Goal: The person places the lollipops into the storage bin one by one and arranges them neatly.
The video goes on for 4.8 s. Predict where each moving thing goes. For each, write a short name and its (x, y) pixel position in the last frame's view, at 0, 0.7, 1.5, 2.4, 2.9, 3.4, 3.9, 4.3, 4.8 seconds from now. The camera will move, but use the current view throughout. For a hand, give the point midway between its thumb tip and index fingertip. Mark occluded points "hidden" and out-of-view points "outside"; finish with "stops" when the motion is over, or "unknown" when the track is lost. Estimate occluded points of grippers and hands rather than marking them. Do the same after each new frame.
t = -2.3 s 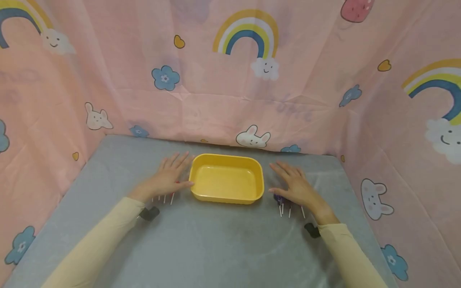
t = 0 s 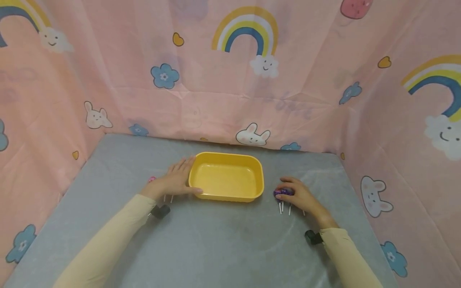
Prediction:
purple lollipop with white stick: (278, 198) (278, 197) (276, 190) (269, 177) (261, 173) (254, 171) (245, 169) (237, 167) (228, 164)
right hand: (282, 192) (282, 192) (281, 184) (273, 172) (266, 168) (259, 166) (249, 164) (242, 163) (234, 160)

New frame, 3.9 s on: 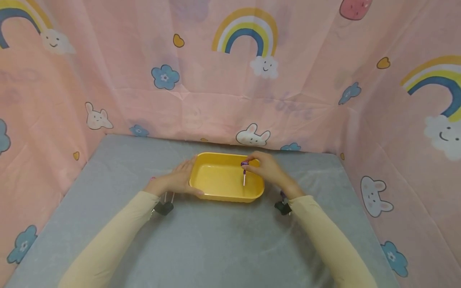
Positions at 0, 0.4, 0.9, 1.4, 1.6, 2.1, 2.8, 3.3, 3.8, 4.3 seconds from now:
purple lollipop with white stick: (245, 169) (237, 167) (229, 165) (218, 164) (214, 165) (206, 166) (202, 168) (201, 170) (201, 172) (200, 174)
right hand: (249, 164) (242, 163) (234, 161) (224, 160) (219, 161) (211, 162) (207, 164) (207, 165) (206, 167) (205, 168)

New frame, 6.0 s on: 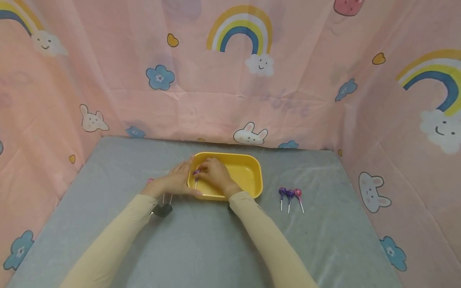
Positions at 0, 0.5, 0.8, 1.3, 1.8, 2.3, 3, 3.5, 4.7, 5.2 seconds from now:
right hand: (203, 173) (203, 172) (203, 172) (202, 171) (203, 170) (211, 167) (236, 165) (255, 165) (284, 174) (289, 179)

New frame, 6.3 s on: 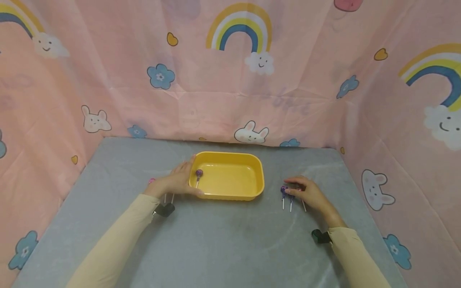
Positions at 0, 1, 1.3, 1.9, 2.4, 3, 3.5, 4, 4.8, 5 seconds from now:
purple lollipop with white stick: (283, 194) (283, 194) (283, 193) (283, 194) (283, 193) (282, 193) (282, 191) (279, 184) (267, 172) (262, 171)
right hand: (291, 184) (290, 187) (290, 188) (289, 188) (289, 187) (289, 188) (289, 185) (288, 178) (274, 167) (269, 166)

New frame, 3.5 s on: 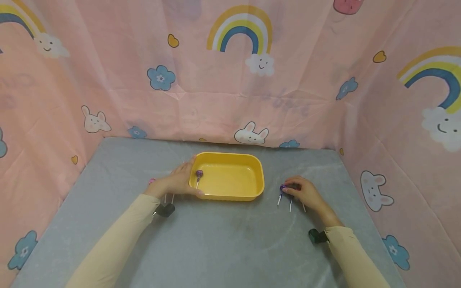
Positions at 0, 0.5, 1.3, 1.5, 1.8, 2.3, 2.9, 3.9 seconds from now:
purple lollipop with white stick: (282, 192) (279, 184) (267, 173) (262, 172) (256, 171) (248, 170) (236, 168) (224, 166)
right hand: (289, 186) (287, 178) (274, 168) (269, 167) (263, 166) (255, 165) (243, 164) (230, 162)

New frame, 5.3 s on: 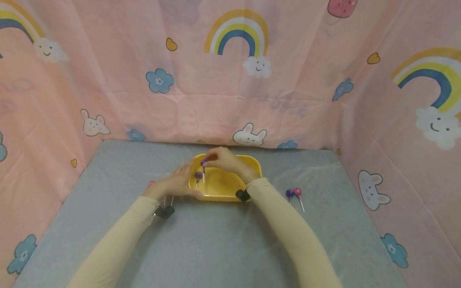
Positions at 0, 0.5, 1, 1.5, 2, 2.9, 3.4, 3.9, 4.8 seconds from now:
purple lollipop with white stick: (204, 168) (204, 172) (205, 177) stops
right hand: (210, 163) (211, 167) (212, 172) stops

